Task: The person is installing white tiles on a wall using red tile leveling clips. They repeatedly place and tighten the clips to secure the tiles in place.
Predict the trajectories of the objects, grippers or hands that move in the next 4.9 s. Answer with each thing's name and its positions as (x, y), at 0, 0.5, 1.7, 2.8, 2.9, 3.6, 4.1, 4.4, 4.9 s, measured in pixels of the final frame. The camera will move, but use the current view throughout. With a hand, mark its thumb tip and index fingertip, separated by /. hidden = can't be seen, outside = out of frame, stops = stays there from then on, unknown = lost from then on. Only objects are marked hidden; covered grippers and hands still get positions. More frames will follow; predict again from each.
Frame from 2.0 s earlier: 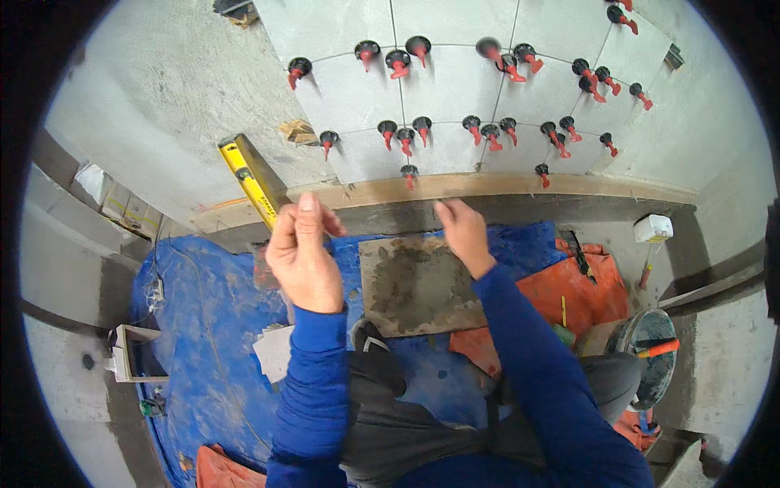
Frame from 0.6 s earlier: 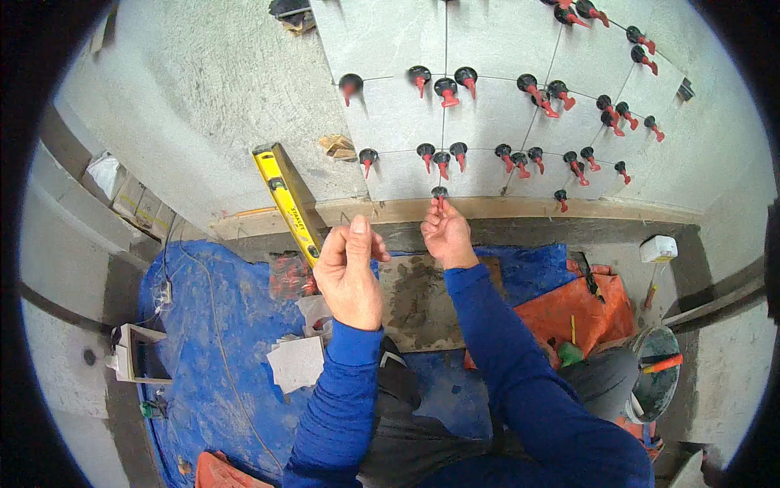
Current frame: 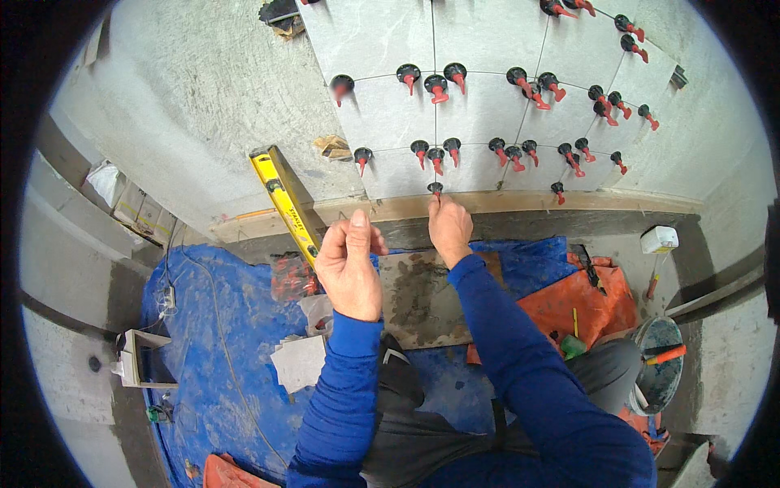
red and black tile leveling clip: (435, 190) (436, 189) (593, 297) hidden hidden (669, 309) (568, 288) (553, 326) hidden
left hand: (354, 215)/(374, 238) (364, 211)/(380, 235) (565, 287)/(566, 251) (394, 281)/(389, 280) (399, 281)/(392, 279) (502, 289)/(509, 280) (552, 293)/(543, 291) (529, 303)/(512, 301) (534, 288)/(518, 280)
right hand: (433, 197)/(439, 208) (433, 196)/(439, 206) (598, 312)/(581, 321) (619, 349)/(619, 348) (614, 354)/(616, 353) (679, 316)/(673, 314) (581, 285)/(574, 291) (552, 318)/(561, 318) (559, 191)/(547, 199)

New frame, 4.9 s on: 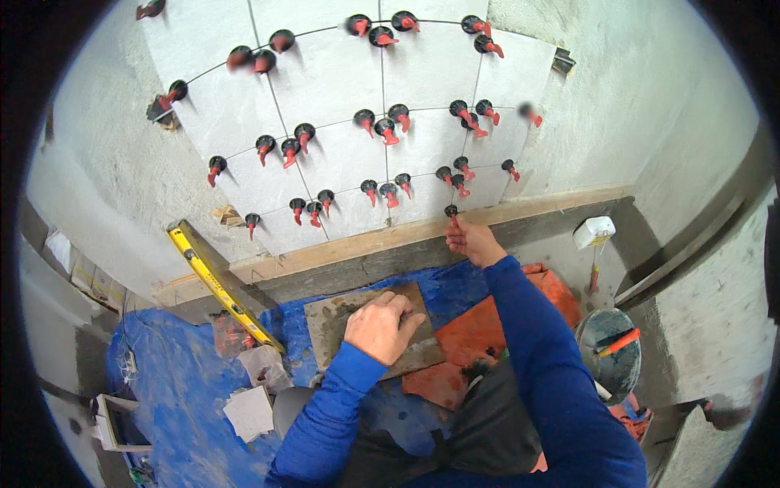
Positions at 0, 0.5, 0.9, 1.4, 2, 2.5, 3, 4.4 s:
left hand: (422, 317)/(407, 312) (409, 325)/(397, 316) (408, 328)/(396, 319) (411, 332)/(397, 323) (412, 332)/(399, 325) (418, 334)/(406, 324) (419, 335)/(407, 325) (431, 219)/(439, 220)
right hand: (459, 212)/(449, 223) (454, 209)/(449, 212) (455, 208)/(456, 208) (446, 212)/(458, 208) (450, 212)/(460, 208) (459, 208)/(452, 215) (453, 218)/(457, 225) (449, 221)/(450, 226)

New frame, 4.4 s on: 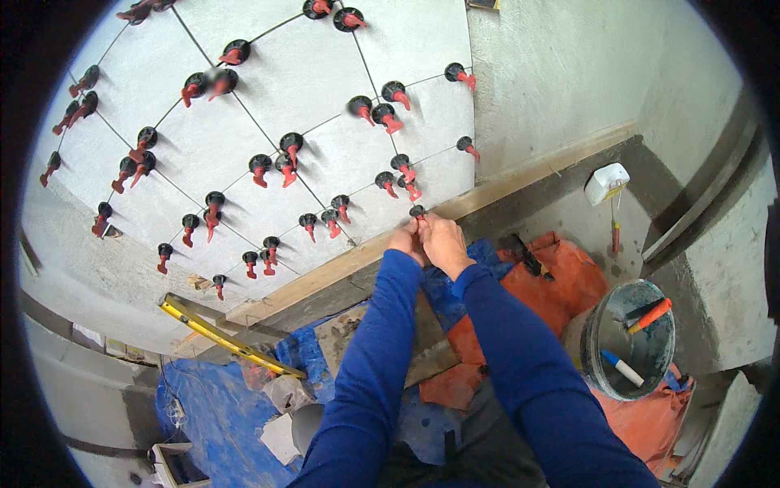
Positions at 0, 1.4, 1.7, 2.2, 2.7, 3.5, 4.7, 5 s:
left hand: (411, 217)/(421, 217) (402, 332)/(410, 327) (393, 340)/(387, 331) (399, 346)/(391, 335) (385, 350)/(379, 340) (377, 347)/(369, 335) (386, 351)/(378, 340) (381, 353)/(375, 341)
right hand: (423, 221)/(427, 224) (422, 217)/(421, 227) (427, 215)/(422, 225) (429, 213)/(427, 226) (434, 208)/(430, 216) (436, 206)/(434, 215) (429, 208)/(429, 212) (425, 211)/(425, 216)

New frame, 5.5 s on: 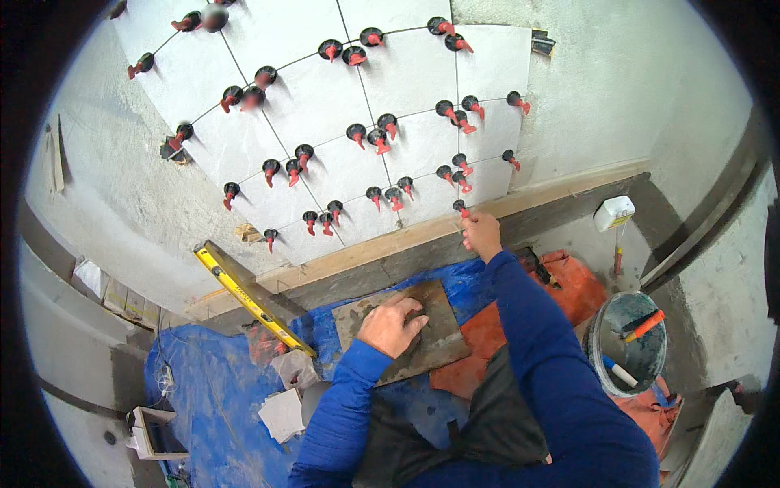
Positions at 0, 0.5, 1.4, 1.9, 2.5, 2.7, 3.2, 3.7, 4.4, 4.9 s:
right hand: (462, 220)/(463, 229) (462, 215)/(468, 217) (465, 211)/(462, 220) stops

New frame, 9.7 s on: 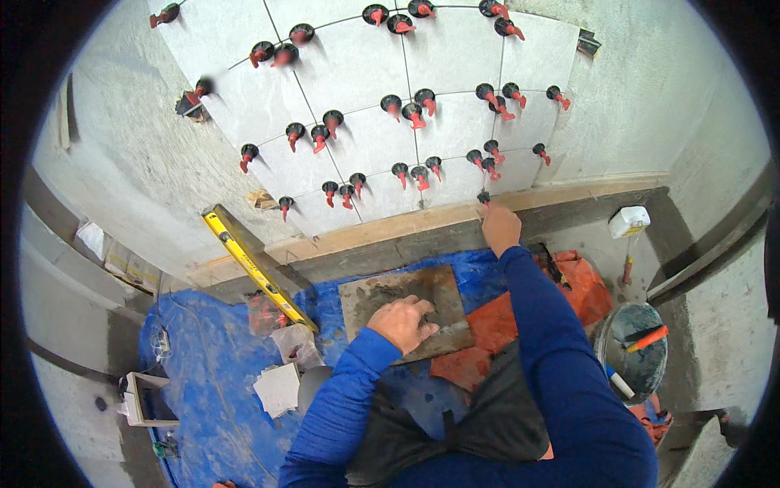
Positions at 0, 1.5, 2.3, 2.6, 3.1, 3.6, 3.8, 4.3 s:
left hand: (435, 329)/(428, 309) (429, 328)/(423, 310) (434, 332)/(428, 314) (434, 332)/(428, 315) (431, 337)/(426, 318) (438, 362)/(439, 337) (441, 361)/(440, 337) (436, 349)/(432, 331)

